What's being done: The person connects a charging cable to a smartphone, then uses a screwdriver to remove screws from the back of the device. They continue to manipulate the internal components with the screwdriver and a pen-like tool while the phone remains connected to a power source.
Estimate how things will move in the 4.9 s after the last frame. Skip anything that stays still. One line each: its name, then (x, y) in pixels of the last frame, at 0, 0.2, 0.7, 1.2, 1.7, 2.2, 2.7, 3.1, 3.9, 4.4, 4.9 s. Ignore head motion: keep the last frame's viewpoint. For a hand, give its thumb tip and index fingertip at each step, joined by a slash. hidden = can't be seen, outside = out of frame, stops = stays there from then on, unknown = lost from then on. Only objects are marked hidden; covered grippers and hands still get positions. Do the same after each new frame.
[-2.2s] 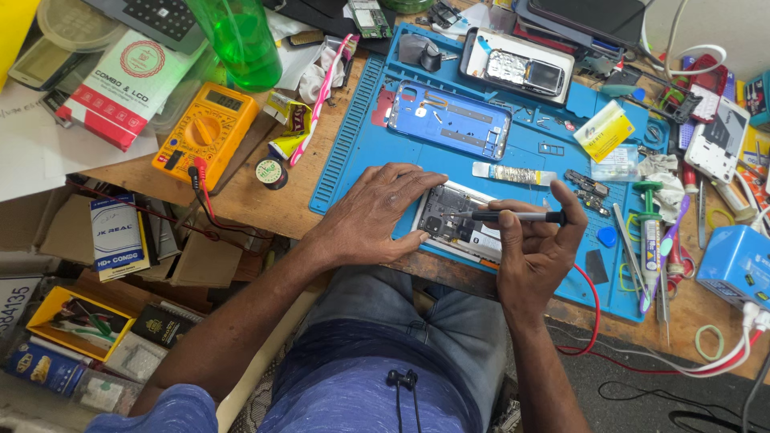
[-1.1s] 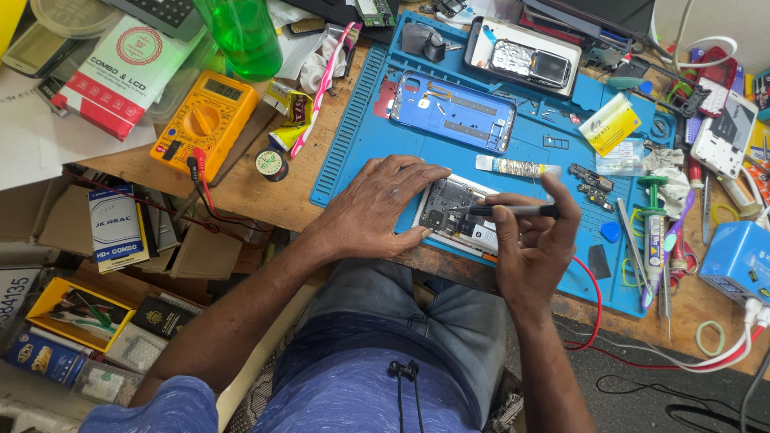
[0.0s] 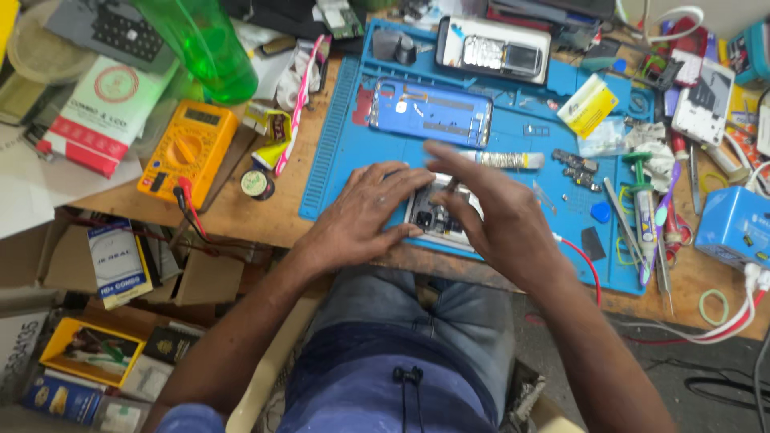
black and silver precision screwdriver: (450, 186) (447, 183) (660, 119) (573, 153) (632, 154) (655, 198) (665, 226) (647, 236) (589, 225) (574, 221) (636, 225)
opened smartphone with exposed battery: (457, 218) (460, 219) (476, 221) (490, 226) (490, 226) (490, 226) (492, 218) (498, 221) (499, 225) (498, 218) (495, 218)
small black plastic phone cover plate: (569, 159) (569, 159) (569, 159) (559, 164) (580, 134) (591, 171) (597, 203) (586, 215) (536, 234) stops
left hand: (417, 231)/(429, 169) (418, 230)/(430, 168) (416, 235)/(430, 178) (428, 235)/(445, 176) (579, 158)/(586, 141) (580, 166)/(602, 147) (513, 228)/(539, 208) (510, 237)/(541, 208) (509, 245)/(526, 209) (498, 254)/(523, 208) (497, 258)/(533, 225)
right hand: (436, 195)/(430, 139) (433, 195)/(431, 144) (624, 117)/(627, 95) (566, 171)/(570, 158) (581, 156)/(588, 144) (585, 203)/(590, 176) (604, 221)/(610, 187) (598, 230)/(613, 183) (544, 228)/(549, 203) (534, 228)/(543, 204) (604, 204)/(602, 203)

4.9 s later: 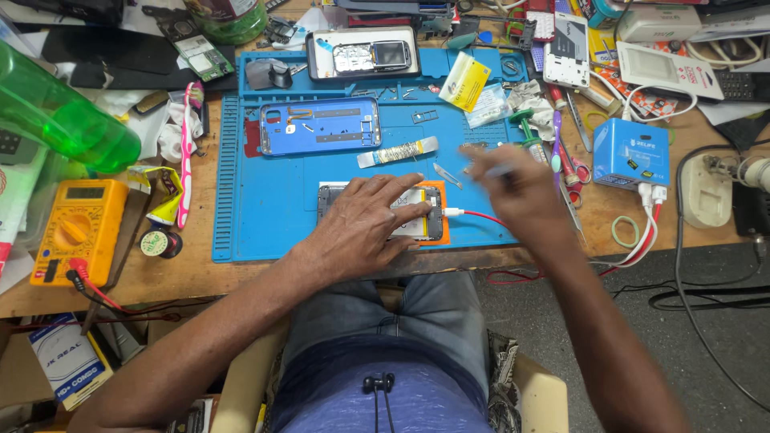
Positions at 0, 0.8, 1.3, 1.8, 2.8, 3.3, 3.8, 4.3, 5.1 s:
black and silver precision screwdriver: (505, 179) (590, 263) (519, 259) (487, 258) (493, 254) (485, 254) (479, 256) (471, 293) (541, 240)
opened smartphone with exposed battery: (380, 212) (374, 211) (377, 217) (419, 237) (405, 269) (395, 260) (391, 240) (389, 240) (448, 211)
small black plastic phone cover plate: (434, 213) (426, 215) (426, 216) (453, 224) (453, 232) (446, 230) (444, 219) (448, 228) hidden
red charging cable with white plugs: (496, 221) (496, 221) (496, 221) (555, 253) (546, 246) (537, 246) (530, 248) (521, 251) (476, 355)
left hand: (410, 246)/(429, 206) (394, 244)/(430, 212) (397, 247)/(414, 190) (445, 260)/(455, 191) (457, 213)/(447, 227) (457, 220)/(447, 219) (451, 223)/(450, 211) (455, 208)/(436, 224) (437, 201)/(444, 162)
right hand: (473, 170)/(473, 169) (694, 241)/(600, 236) (489, 250)/(469, 248) (456, 243)/(446, 237) (457, 242)/(451, 245) (458, 242)/(449, 247) (450, 239)/(438, 246) (450, 257)/(454, 238) (490, 220)/(483, 211)

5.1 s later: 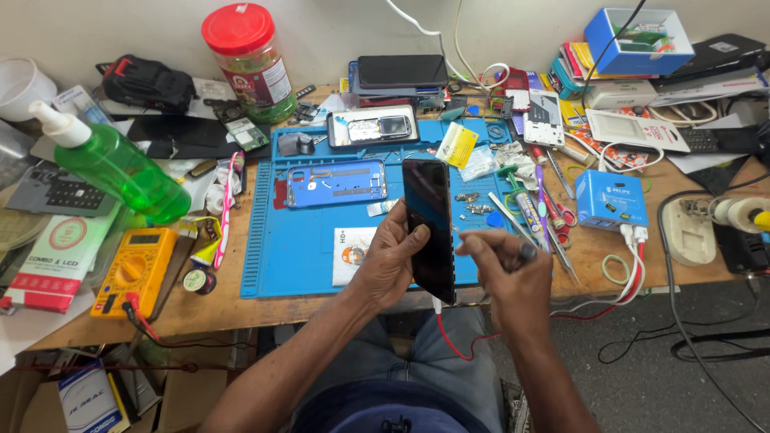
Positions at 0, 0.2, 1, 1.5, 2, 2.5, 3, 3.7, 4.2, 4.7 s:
black and silver precision screwdriver: (517, 260) (511, 249) (511, 256) (496, 263) (494, 268) (514, 281) (505, 228) (496, 171) (407, 145) (382, 150)
opened smartphone with exposed battery: (430, 229) (431, 233) (435, 225) (440, 215) (447, 215) (446, 212) (381, 247) (371, 247) stops
red charging cable with white plugs: (462, 356) (462, 361) (458, 343) (459, 336) (464, 332) (483, 303) (502, 274) stops
left hand: (425, 228)/(432, 199) (428, 232)/(435, 203) (425, 222)/(432, 197) (430, 261)/(433, 232) (436, 263)/(439, 241) (368, 221)/(355, 177) (382, 266)/(394, 238) (414, 293)/(416, 241) stops
right hand: (472, 244)/(467, 238) (463, 234)/(459, 233) (481, 237)/(468, 230) (454, 259)/(452, 249) (448, 267)/(451, 252) (474, 261)/(484, 247) (426, 270)/(410, 253) (493, 164)/(487, 164) (393, 156)/(406, 124) (373, 159)/(379, 127)

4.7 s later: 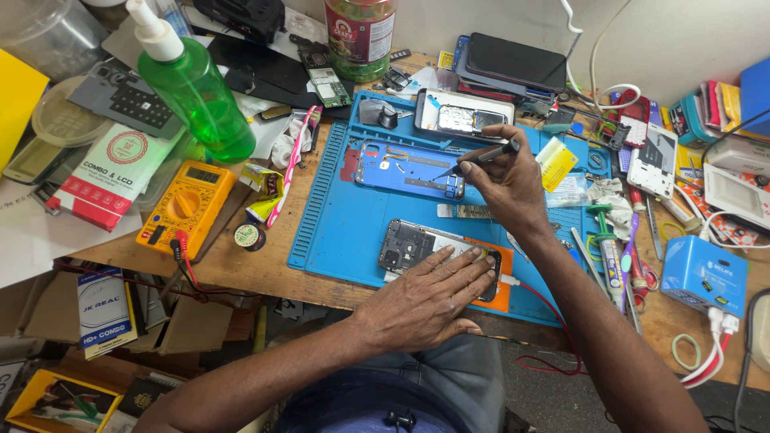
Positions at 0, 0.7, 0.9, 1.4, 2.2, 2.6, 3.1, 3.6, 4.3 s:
black and silver precision screwdriver: (479, 159) (576, 215) (583, 246) (568, 246) (550, 239) (553, 242) (541, 249) (528, 249) (530, 243)
left hand: (480, 334)/(489, 271) (448, 249)/(452, 238) (485, 252)/(488, 243) (487, 272)/(494, 258) (477, 307)/(496, 276) (481, 310)/(495, 277) (483, 325)/(494, 272) (479, 331)/(492, 270) (479, 331)/(489, 268)
right hand: (467, 166)/(484, 132) (560, 215)/(589, 188) (580, 240)/(603, 218) (563, 244)/(592, 220) (540, 241)/(566, 213) (543, 244)/(575, 211) (522, 257)/(544, 221) (521, 247)/(541, 215) (513, 253)/(533, 215)

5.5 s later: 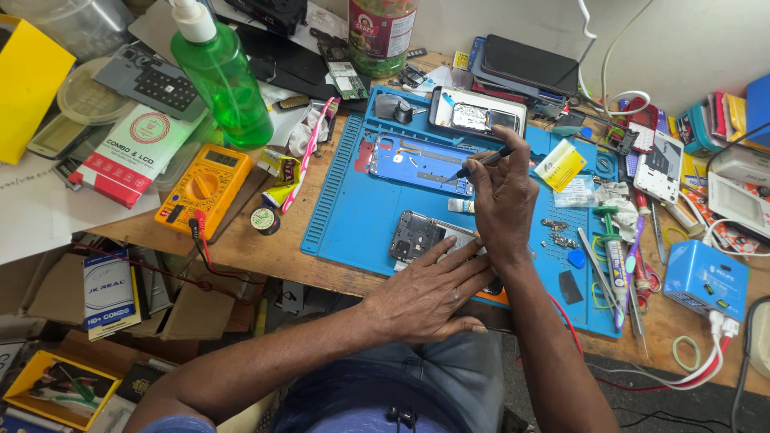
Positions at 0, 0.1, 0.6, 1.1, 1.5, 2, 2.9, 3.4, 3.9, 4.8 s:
black and silver precision screwdriver: (481, 164) (481, 164) (582, 245) (568, 281) (570, 282) (572, 284) (548, 271) (539, 269) (541, 277) (548, 253)
left hand: (484, 332)/(493, 265) (484, 331)/(493, 265) (473, 292)/(481, 257) (480, 292)/(488, 260) (483, 293)/(494, 263) (489, 295)/(498, 265) (488, 295)/(495, 248) (489, 296)/(494, 247) (487, 295)/(494, 247) (470, 314)/(482, 252)
right hand: (472, 163)/(498, 129) (471, 164)/(496, 130) (574, 237)/(627, 222) (562, 273)/(611, 269) (560, 274)/(609, 268) (561, 275)/(614, 272) (532, 269)/(573, 246) (534, 274)/(554, 247) (532, 283)/(561, 261) (525, 249)/(559, 223)

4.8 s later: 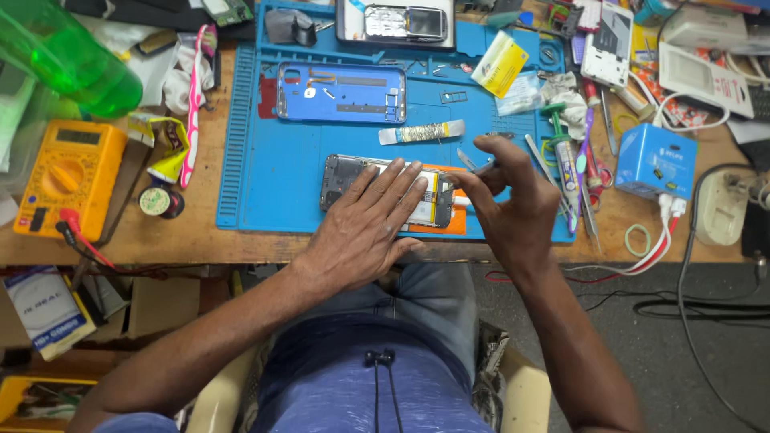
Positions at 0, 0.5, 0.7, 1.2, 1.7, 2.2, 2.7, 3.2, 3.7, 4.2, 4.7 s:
black and silver precision screwdriver: (484, 170) (468, 174) (466, 165) (406, 74) (407, 69) (427, 75) (515, 212) (510, 210) (494, 211) (459, 193) (466, 179)
right hand: (461, 170)/(490, 132) (449, 188)/(468, 137) (455, 182)/(472, 141) (399, 76)/(419, 22) (398, 72)/(421, 22) (418, 75)/(450, 20) (505, 208)/(565, 191) (501, 209)/(558, 192) (483, 215)/(535, 187) (455, 194)/(469, 159) (449, 197)/(458, 155)

